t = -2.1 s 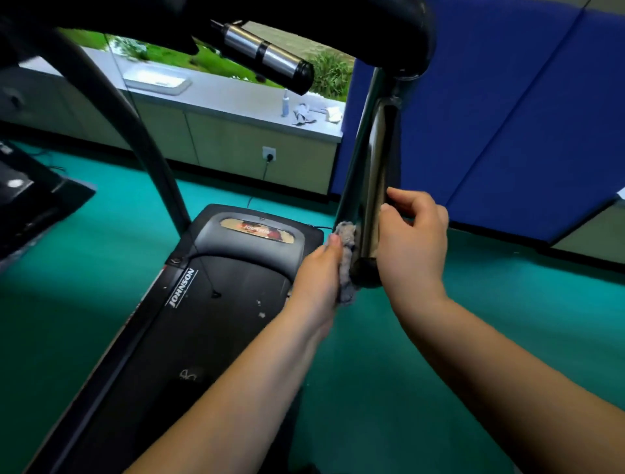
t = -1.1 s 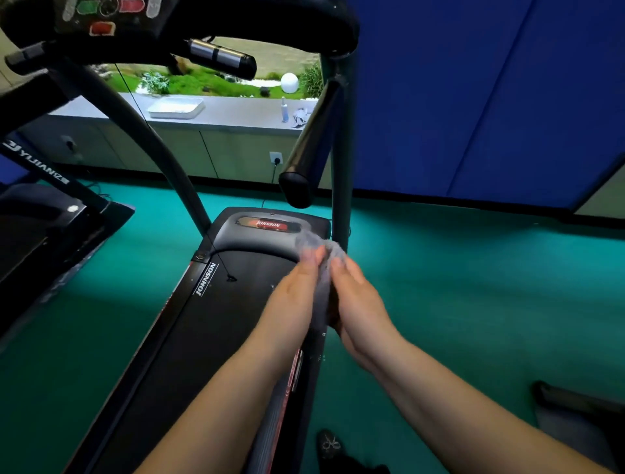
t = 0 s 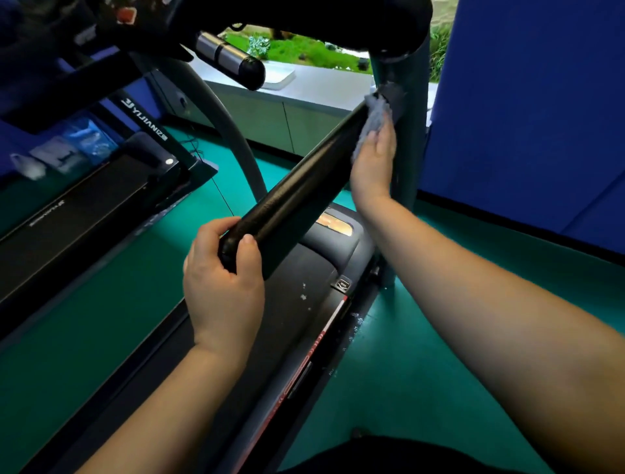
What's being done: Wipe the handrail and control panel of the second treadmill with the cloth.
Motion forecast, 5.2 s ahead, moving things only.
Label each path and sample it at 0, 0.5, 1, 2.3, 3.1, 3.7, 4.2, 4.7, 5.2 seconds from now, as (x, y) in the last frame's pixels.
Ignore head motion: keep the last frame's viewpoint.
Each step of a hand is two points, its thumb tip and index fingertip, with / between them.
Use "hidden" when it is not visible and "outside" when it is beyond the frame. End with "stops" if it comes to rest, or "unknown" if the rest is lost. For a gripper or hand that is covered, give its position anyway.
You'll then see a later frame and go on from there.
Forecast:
grey cloth: (371, 122) (370, 158) (294, 259) (364, 179) (278, 178) outside outside (409, 30) (420, 49)
left hand: (245, 237)/(241, 222) (247, 242)/(240, 223) (248, 246)/(239, 226) (247, 251)/(236, 219) (243, 251)/(238, 222) stops
right hand: (370, 138)/(381, 115) (376, 149)/(358, 148) (302, 238)/(286, 237) (364, 159)/(349, 163) (289, 180)/(276, 166) outside outside (415, 41)/(410, 13) (423, 66)/(415, 60)

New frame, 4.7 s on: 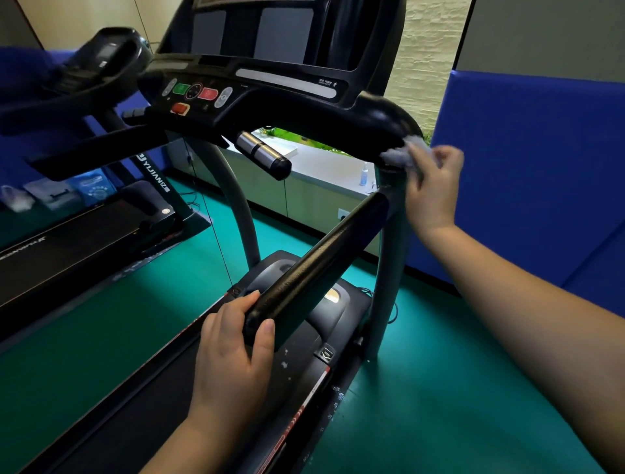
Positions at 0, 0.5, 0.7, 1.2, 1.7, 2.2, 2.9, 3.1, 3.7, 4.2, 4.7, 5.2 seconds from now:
grey cloth: (408, 156) (415, 168) (383, 165) (404, 222) outside outside hidden hidden hidden hidden hidden outside
left hand: (268, 323)/(261, 295) (267, 322)/(262, 295) (267, 323)/(261, 296) (269, 331)/(261, 294) (196, 446)/(197, 413) outside unknown
right hand: (413, 165)/(409, 145) (417, 181)/(411, 175) (379, 178)/(379, 174) (400, 225)/(403, 212) (326, 448)/(319, 432) outside unknown

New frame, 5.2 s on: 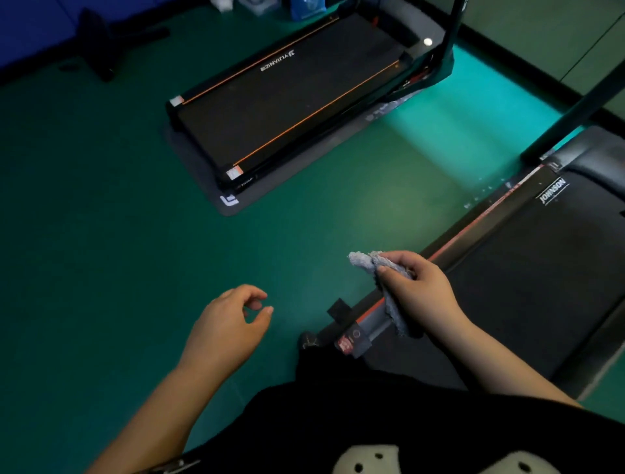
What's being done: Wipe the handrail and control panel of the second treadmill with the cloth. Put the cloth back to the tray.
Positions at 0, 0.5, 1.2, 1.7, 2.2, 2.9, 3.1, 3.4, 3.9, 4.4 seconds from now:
grey cloth: (388, 285) (377, 151) (468, 73) (563, 3) outside outside outside outside outside outside
left hand: (269, 308)/(267, 299) (273, 149)/(274, 142) (392, 47)/(396, 43) outside outside outside outside outside outside outside
right hand: (379, 268)/(374, 263) (372, 141)/(368, 131) (475, 62)/(475, 56) outside outside outside outside outside outside outside

